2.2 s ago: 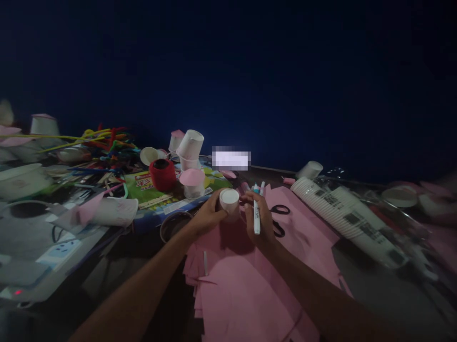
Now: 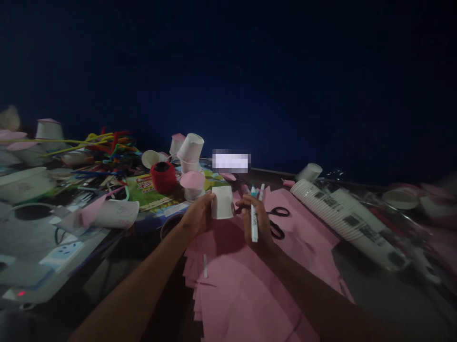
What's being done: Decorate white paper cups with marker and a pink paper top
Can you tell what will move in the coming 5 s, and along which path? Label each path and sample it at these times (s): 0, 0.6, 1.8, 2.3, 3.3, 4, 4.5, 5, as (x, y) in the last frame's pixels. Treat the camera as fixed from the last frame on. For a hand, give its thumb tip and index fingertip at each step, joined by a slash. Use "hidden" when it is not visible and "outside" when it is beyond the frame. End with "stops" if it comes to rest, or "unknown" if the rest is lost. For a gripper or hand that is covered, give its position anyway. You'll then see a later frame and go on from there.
white marker with teal band: (254, 220) (260, 233) (258, 224) (257, 224) (261, 221) (261, 219) (264, 216) (262, 216)
right hand: (244, 210)/(243, 197) (240, 223)/(232, 219) (240, 216)/(236, 217) (239, 216)/(235, 218) (244, 212)/(240, 215) (243, 213)/(239, 217) (247, 208)/(243, 213) (246, 209)/(242, 214)

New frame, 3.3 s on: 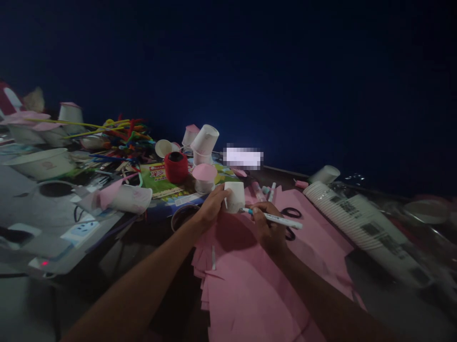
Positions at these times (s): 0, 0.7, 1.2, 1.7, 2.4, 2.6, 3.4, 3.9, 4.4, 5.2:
white marker with teal band: (274, 219) (275, 217) (277, 214) (275, 214) (277, 212) (279, 210) (279, 212) (277, 214) (275, 216) (273, 216)
right hand: (256, 208)/(251, 211) (256, 209)/(251, 212) (260, 205)/(255, 209) (258, 205)/(254, 210) (261, 202)/(257, 207) (264, 200)/(260, 206) (267, 202)/(258, 205) (261, 204)/(255, 208) (256, 207)/(252, 211) (255, 208)/(251, 211)

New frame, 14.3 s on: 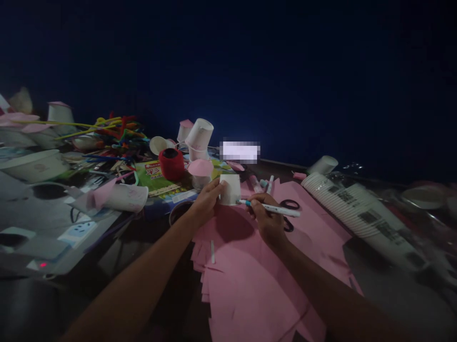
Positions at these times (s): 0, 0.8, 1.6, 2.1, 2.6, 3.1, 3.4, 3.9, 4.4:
right hand: (252, 200)/(248, 202) (257, 196)/(253, 200) (256, 196)/(252, 200) (254, 198)/(251, 202) (261, 192)/(255, 188) (258, 197)/(255, 193) (255, 198)/(252, 193) (249, 201)/(246, 197) (246, 203)/(243, 199)

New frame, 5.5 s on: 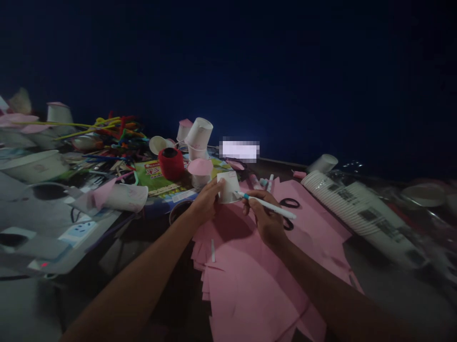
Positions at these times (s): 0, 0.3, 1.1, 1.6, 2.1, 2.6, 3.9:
right hand: (250, 199)/(248, 195) (252, 197)/(250, 194) (253, 198)/(250, 196) (253, 201)/(251, 200) (247, 205)/(244, 204) (247, 204)/(244, 203) (250, 202)/(248, 202)

